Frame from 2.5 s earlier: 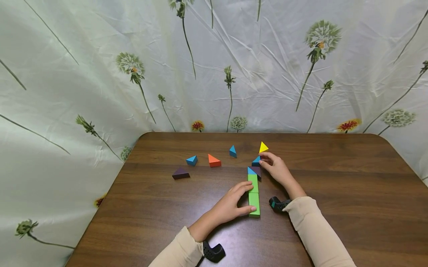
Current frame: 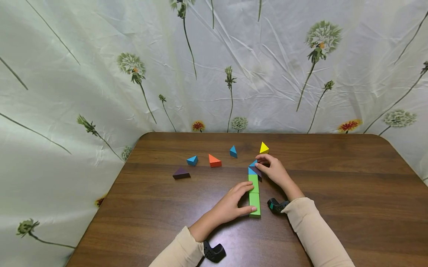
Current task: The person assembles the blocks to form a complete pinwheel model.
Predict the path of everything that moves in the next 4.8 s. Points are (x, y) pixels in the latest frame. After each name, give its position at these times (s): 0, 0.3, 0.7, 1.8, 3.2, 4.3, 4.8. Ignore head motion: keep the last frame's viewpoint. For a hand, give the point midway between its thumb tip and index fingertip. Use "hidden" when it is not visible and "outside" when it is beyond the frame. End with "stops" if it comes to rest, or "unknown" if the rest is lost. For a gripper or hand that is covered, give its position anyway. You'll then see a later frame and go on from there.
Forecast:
yellow triangular block: (264, 148) (264, 148) (264, 148) (264, 148) (257, 146) (252, 155) (252, 157)
right hand: (254, 161) (257, 158) (262, 150) (261, 149) (254, 149) (249, 157) (249, 158)

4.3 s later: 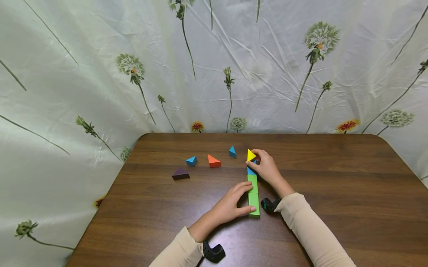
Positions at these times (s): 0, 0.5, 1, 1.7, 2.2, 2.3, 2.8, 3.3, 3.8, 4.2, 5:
right hand: (248, 157) (248, 158) (248, 158) (247, 158) (247, 158) (247, 158) (251, 155) (254, 162) (254, 177) (251, 189) (251, 193)

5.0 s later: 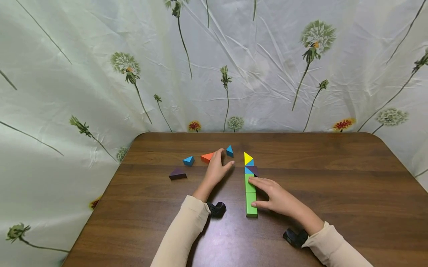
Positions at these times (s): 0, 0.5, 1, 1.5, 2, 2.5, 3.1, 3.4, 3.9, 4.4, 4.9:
small blue triangular block: (229, 151) (229, 151) (229, 150) (231, 152) (236, 157) (238, 159) (240, 160) stops
left hand: (227, 156) (229, 151) (229, 151) (232, 154) (237, 159) (237, 161) (238, 162) (239, 162) (240, 162) (240, 162) (225, 153)

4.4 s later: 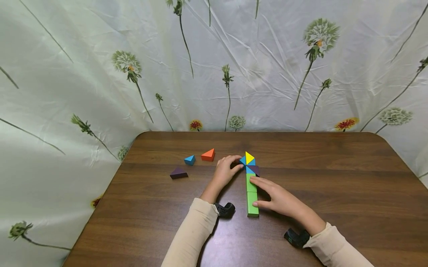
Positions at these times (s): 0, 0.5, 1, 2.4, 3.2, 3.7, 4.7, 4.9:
orange triangular block: (209, 155) (209, 155) (209, 155) (227, 157) (234, 164) (237, 163) stops
left hand: (241, 162) (226, 153) (212, 150) (225, 157) (229, 163) (232, 161) (234, 160) (229, 159)

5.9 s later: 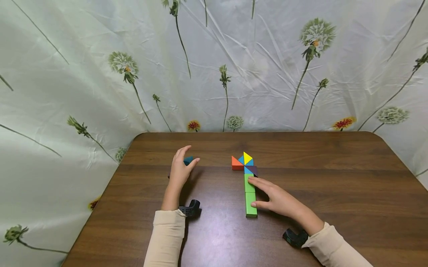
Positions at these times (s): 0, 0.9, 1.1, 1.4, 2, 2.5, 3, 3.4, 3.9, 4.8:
small blue triangular block: (189, 160) (189, 160) (190, 158) (198, 154) (219, 160) (229, 166) (234, 170) (236, 171) stops
left hand: (192, 152) (188, 160) (189, 158) (198, 155) (218, 161) (227, 167) (232, 170) (233, 171) (233, 171) (234, 168)

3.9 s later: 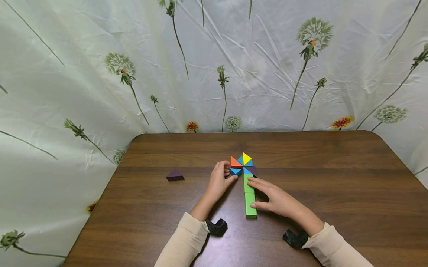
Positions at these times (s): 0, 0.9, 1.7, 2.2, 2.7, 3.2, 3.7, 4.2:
dark purple triangular block: (175, 175) (175, 175) (175, 175) (175, 175) (175, 175) (175, 175) (178, 174) (180, 166)
left hand: (232, 172) (233, 168) (231, 163) (217, 158) (189, 161) (175, 170) (174, 174) (178, 166)

